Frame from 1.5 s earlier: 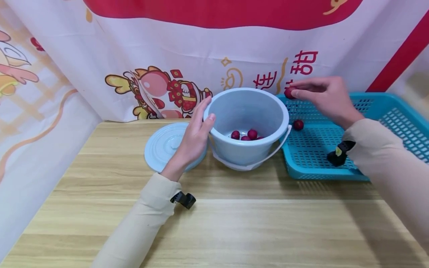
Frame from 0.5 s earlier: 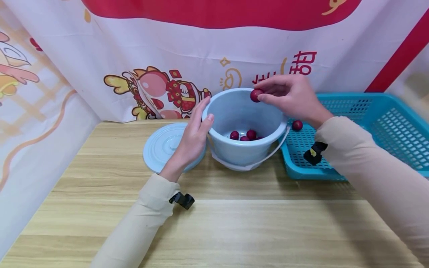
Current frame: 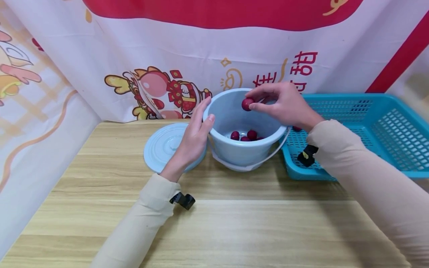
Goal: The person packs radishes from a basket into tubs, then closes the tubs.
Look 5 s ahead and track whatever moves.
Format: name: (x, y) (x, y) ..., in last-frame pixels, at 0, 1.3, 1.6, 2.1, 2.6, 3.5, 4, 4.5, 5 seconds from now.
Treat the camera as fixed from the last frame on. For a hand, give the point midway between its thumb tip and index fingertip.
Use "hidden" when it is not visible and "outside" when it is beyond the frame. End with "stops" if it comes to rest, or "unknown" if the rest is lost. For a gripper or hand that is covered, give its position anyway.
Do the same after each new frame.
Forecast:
small red radish: (247, 104) (246, 112) (244, 137) hidden hidden hidden hidden hidden hidden
small red radish: (297, 129) (297, 129) (297, 129) (297, 129) (297, 129) (298, 127) (300, 130) (299, 114) (297, 99)
right hand: (244, 102) (243, 111) (243, 110) (262, 90) (287, 97) (293, 121) (293, 129) (294, 113) (293, 96)

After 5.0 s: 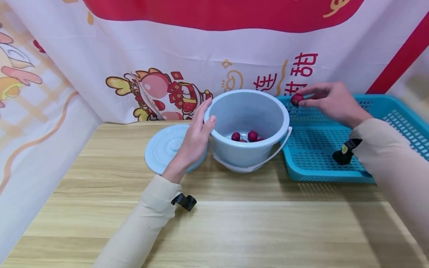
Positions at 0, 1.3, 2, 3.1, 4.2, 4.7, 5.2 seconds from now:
small red radish: (297, 100) (248, 102) (248, 109) (244, 131) stops
left hand: (210, 107) (211, 107) (211, 107) (211, 107) (168, 115) (145, 125) (141, 131)
right hand: (294, 97) (246, 101) (245, 109) (243, 101) (178, 110) (148, 129) (152, 136)

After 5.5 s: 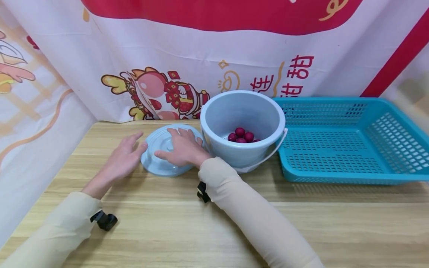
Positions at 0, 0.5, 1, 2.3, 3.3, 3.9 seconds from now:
round light blue tub lid: (171, 150) (171, 149) (160, 151) (157, 149) (135, 127) (154, 103)
left hand: (142, 135) (145, 136) (139, 139) (129, 138) (101, 117) (124, 94)
right hand: (158, 139) (165, 142) (161, 148) (165, 138) (153, 116) (168, 91)

